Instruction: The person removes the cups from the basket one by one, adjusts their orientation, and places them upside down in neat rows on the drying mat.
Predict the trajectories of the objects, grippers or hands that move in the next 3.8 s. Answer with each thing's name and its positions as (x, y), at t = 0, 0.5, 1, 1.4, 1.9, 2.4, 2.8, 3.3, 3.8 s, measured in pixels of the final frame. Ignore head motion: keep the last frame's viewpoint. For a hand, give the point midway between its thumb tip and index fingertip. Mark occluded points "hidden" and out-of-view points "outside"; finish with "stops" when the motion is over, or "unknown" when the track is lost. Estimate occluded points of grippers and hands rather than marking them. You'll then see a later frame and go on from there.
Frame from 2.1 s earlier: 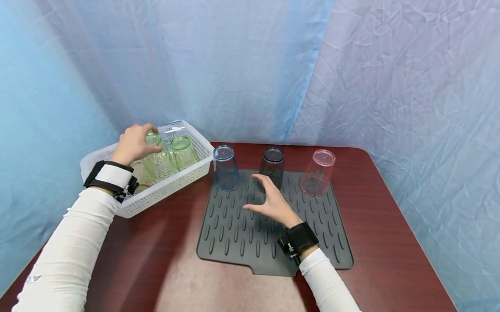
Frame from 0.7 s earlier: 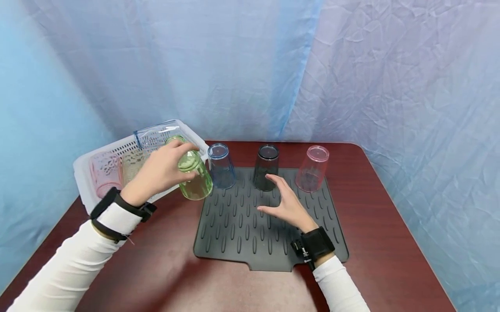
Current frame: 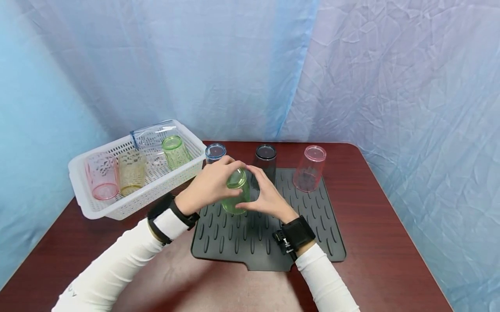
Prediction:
green plastic cup: (236, 192) (244, 195) (223, 189) (214, 188) stops
left hand: (246, 180) (254, 183) (216, 173) (182, 184) (173, 191) (175, 193) (176, 192) (166, 170) (173, 145)
right hand: (242, 185) (239, 188) (220, 186) (213, 184) (209, 184) (211, 184) (215, 181) (237, 189) (254, 202)

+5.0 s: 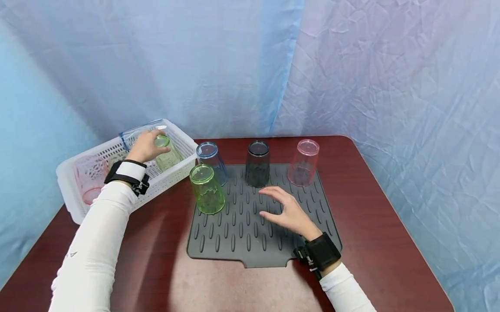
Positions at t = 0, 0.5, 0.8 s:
green plastic cup: (168, 153) (163, 146) (161, 141)
left hand: (170, 141) (164, 130) (162, 123)

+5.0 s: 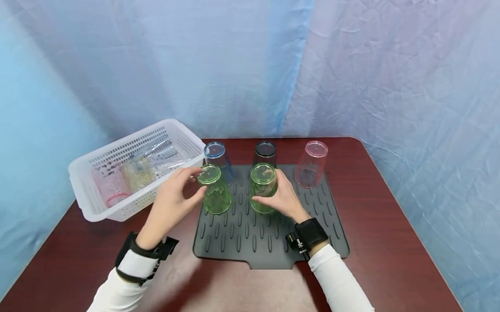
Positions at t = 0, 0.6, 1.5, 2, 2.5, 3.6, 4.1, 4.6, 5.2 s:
clear plastic cup: (170, 165) (170, 165) (170, 165) (170, 165) (170, 165) (170, 165) (176, 160) (178, 158) (171, 151)
left hand: (207, 180) (177, 197) (176, 200) (162, 185) (142, 163) (170, 167) (171, 168) (171, 166) (163, 155)
right hand: (262, 183) (262, 183) (264, 183) (270, 183) (285, 196) (296, 202) (299, 203) stops

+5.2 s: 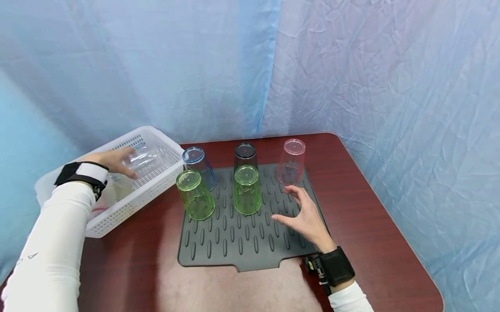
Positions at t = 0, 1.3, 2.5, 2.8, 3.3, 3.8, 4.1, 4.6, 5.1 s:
clear plastic cup: (145, 159) (155, 215) (245, 226) (249, 226) (249, 222) (276, 211) (290, 202) (296, 187) (295, 185)
left hand: (140, 164) (152, 218) (246, 229) (249, 226) (249, 223) (235, 222) (227, 226) (210, 232) (196, 234)
right hand: (282, 202) (273, 205) (252, 215) (246, 219) (246, 217) (271, 205) (287, 194) (295, 177) (294, 176)

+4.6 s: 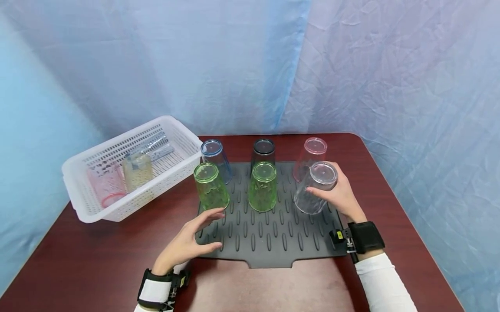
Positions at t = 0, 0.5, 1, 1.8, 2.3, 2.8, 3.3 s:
left hand: (224, 226) (211, 228) (196, 224) (174, 216) (160, 203) (146, 186) (135, 172)
right hand: (315, 178) (313, 176) (316, 174) (332, 173) (315, 207) (290, 228) (291, 235)

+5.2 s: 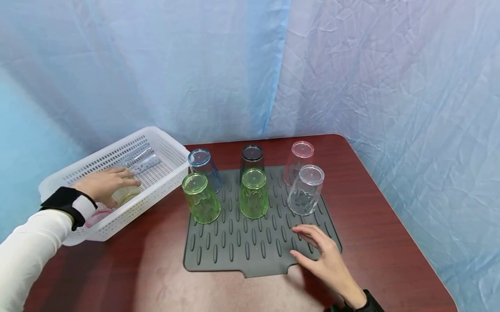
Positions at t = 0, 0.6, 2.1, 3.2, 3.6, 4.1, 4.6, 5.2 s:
yellow plastic cup: (124, 187) (119, 180) (206, 244) (275, 237) (310, 226) (322, 224) stops
left hand: (131, 195) (123, 182) (210, 244) (262, 238) (239, 236) (215, 238) (210, 240) (176, 234)
right hand: (294, 240) (283, 236) (257, 242) (267, 230) (307, 213) (321, 208) (319, 205) (323, 204)

